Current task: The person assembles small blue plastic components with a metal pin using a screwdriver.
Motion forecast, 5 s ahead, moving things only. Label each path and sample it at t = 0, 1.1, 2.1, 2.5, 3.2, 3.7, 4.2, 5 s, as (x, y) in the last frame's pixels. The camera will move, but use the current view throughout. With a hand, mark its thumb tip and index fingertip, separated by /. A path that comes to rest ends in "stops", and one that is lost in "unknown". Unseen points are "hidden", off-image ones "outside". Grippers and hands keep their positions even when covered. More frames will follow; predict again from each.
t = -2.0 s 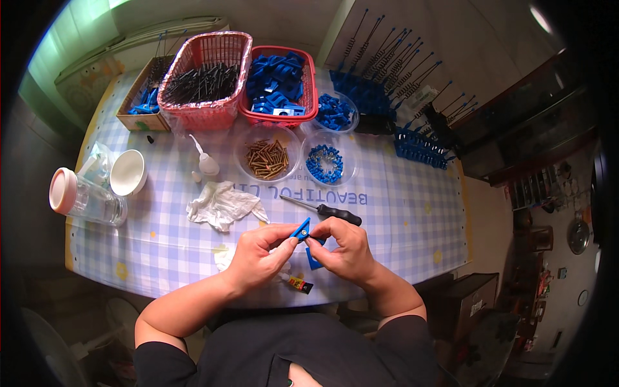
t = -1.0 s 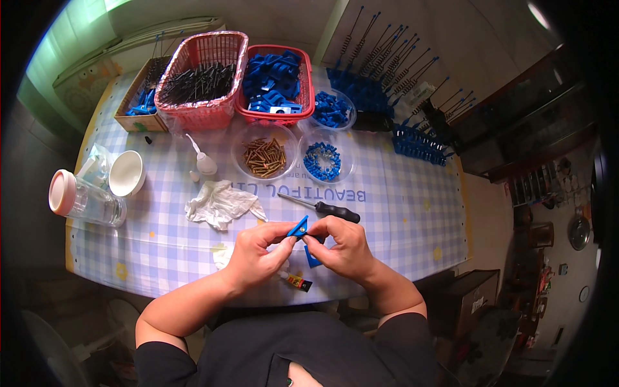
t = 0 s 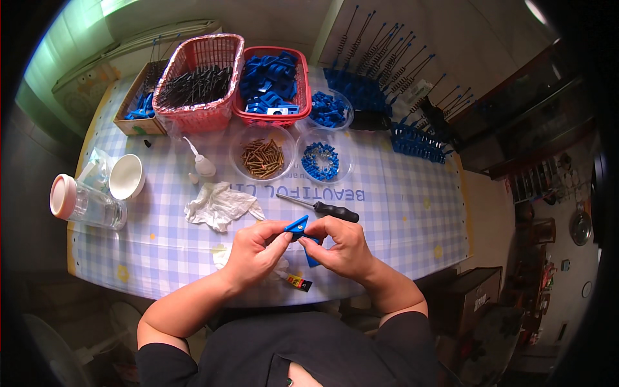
left hand: (289, 237)/(296, 226) (293, 238)/(297, 228) (287, 232)/(296, 223) (284, 228)/(296, 220) (293, 236)/(300, 220) (294, 237)/(301, 227) (278, 222)/(290, 218) (290, 231)/(294, 217)
right hand: (303, 242)/(308, 232) (313, 234)/(309, 225) (313, 234)/(316, 225) stops

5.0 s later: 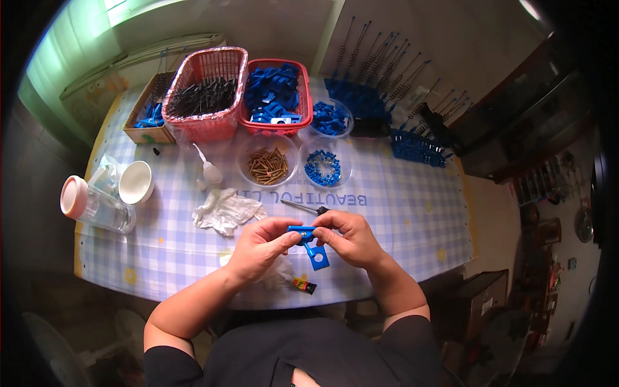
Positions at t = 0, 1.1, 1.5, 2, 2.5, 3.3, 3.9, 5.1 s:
left hand: (294, 234)/(298, 221) (300, 237)/(302, 238) (299, 237)/(300, 236) (301, 240)/(301, 238) (299, 247)/(303, 237) (301, 250)/(308, 239) (296, 242)/(300, 227) (297, 245)/(299, 231)
right hand: (316, 232)/(313, 228) (319, 229)/(318, 225) (317, 238)/(314, 232) (317, 236)/(319, 232) (335, 223)/(339, 216) (318, 242)/(317, 235) (321, 250)/(317, 242) (329, 232)/(330, 227)

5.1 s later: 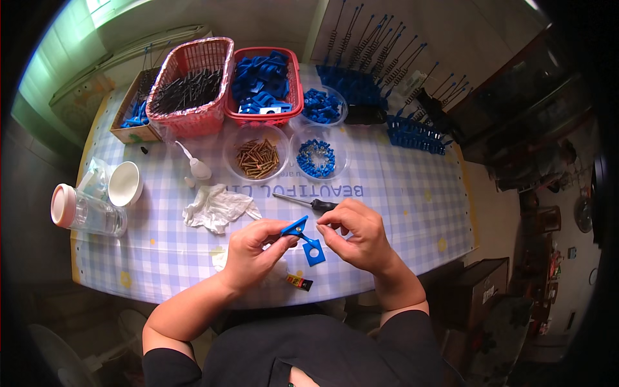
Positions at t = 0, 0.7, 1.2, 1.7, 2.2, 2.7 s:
blue plastic bracket assembly with metal pin: (296, 228) (296, 228) (279, 204) (303, 197) (300, 190) (297, 187)
left hand: (291, 241)/(293, 226) (291, 241)/(293, 227) (276, 216)/(276, 203) (291, 207)/(295, 196) (291, 200)/(293, 188) (290, 201)/(291, 188)
right hand: (324, 227)/(325, 222) (319, 230)/(321, 221) (301, 230)/(302, 214) (315, 213)/(317, 199) (314, 219)/(315, 202) (306, 229)/(307, 199)

